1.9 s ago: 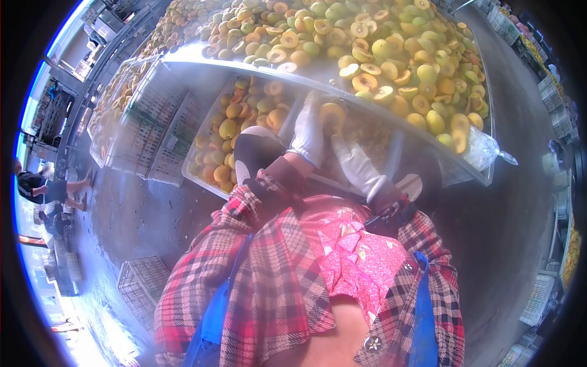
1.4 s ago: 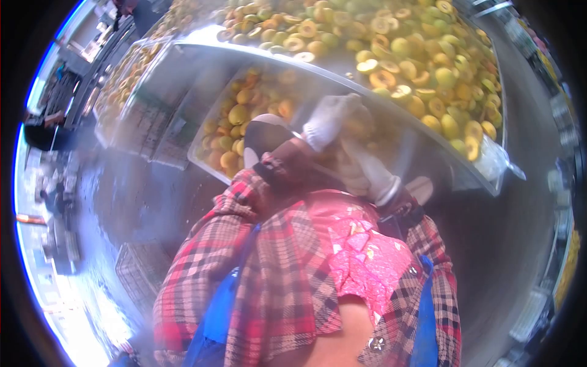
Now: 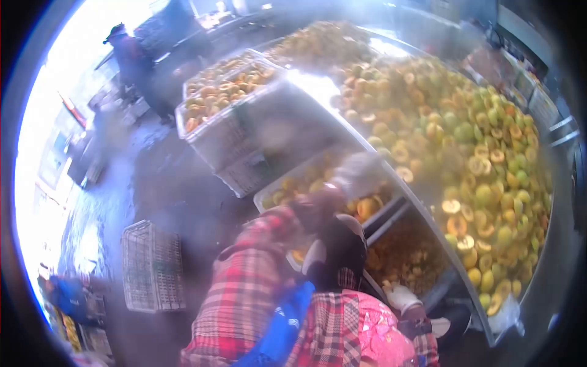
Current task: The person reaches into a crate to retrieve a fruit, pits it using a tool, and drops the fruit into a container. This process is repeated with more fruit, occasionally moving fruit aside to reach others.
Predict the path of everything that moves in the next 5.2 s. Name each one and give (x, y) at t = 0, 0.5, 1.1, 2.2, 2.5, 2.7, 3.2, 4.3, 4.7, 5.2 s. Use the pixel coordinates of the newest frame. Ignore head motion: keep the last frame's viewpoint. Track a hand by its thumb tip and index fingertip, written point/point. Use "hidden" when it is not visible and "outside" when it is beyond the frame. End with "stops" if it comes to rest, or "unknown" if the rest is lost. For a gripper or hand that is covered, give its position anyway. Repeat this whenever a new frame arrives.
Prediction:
small pitting tool: (388, 287) (393, 266) (425, 249) (411, 261) (402, 271) (401, 272) (401, 260) (400, 264) (435, 248) (421, 250)
yellow peach half: (405, 173) (413, 196) (424, 227) (421, 250) (416, 258) (414, 257) hidden hidden hidden hidden
golden peach half: (417, 163) (417, 163) (417, 163) (417, 163) (417, 163) (417, 163) (417, 163) (430, 187) (429, 226) (424, 233)
left hand: (386, 176)/(388, 160) (414, 182)/(412, 173) (424, 217)/(432, 213) (429, 226)/(431, 238) (428, 244)/(417, 260) (423, 232)/(421, 251) (372, 163)/(382, 175) (432, 185)/(437, 180) (432, 223)/(439, 219) (425, 220)/(431, 218)
right hand: (389, 280)/(393, 283) (390, 269)/(395, 262) (421, 254)/(418, 254) (410, 268)/(399, 268) (407, 272)/(394, 286) (408, 271)/(395, 284) (404, 264)/(391, 273) (398, 267)/(397, 269) (433, 252)/(426, 254) (420, 256)/(420, 250)

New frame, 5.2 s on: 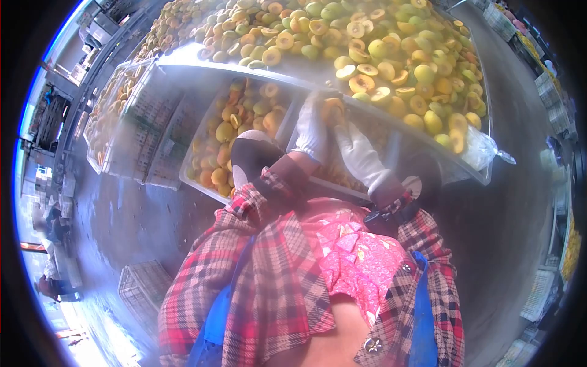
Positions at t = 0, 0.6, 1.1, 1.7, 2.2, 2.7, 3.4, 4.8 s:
small pitting tool: (338, 124) (338, 126) (337, 124) (334, 141) (333, 139) (331, 137) (335, 151) (355, 152)
golden peach half: (332, 109) (333, 113) (333, 111) (329, 121) (340, 124) (328, 121) (335, 131) hidden
left hand: (323, 95)/(332, 93) (323, 99)/(332, 100) (319, 98)/(330, 99) (317, 97)/(332, 102) (325, 104)/(338, 106) (316, 103)/(330, 104) (333, 109)/(343, 120) (229, 147)/(221, 137)
right hand: (337, 128)/(339, 126) (336, 132)/(337, 130) (337, 129)/(336, 125) (334, 136)/(330, 150) (339, 133)/(335, 152) (333, 135)/(329, 153) (335, 144)/(333, 165) (351, 165)/(357, 169)

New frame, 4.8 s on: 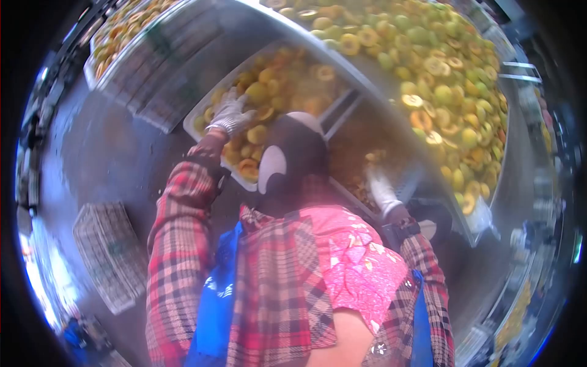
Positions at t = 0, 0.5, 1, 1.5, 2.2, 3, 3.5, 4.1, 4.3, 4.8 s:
small pitting tool: (371, 164) (358, 172) (354, 162) (387, 138) (379, 145) (360, 177) (363, 168) (364, 161) (347, 181) (354, 167)
pale yellow peach half: (412, 101) (399, 95) (386, 89) (388, 119) (386, 136) (379, 159) (241, 103) hidden hidden hidden
orange peach half: (421, 120) (421, 120) (421, 120) (421, 120) (421, 120) (421, 120) (421, 120) (421, 120) (421, 120) (396, 108)
left hand: (254, 107)/(249, 93) (391, 94)/(404, 84) (392, 108)/(390, 90) (377, 101)/(384, 95) (372, 106)/(381, 111) (395, 137)/(386, 155) (247, 89)/(259, 85) (241, 122)/(244, 105) (342, 87)/(347, 65) (400, 118)/(395, 102)
right hand: (363, 174)/(365, 179) (349, 179)/(353, 178) (353, 168)/(355, 159) (386, 140)/(380, 138) (379, 150)/(374, 142) (370, 164)/(357, 182) (374, 165)/(359, 179) (354, 177)/(353, 180) (344, 188)/(348, 183) (350, 172)/(354, 167)

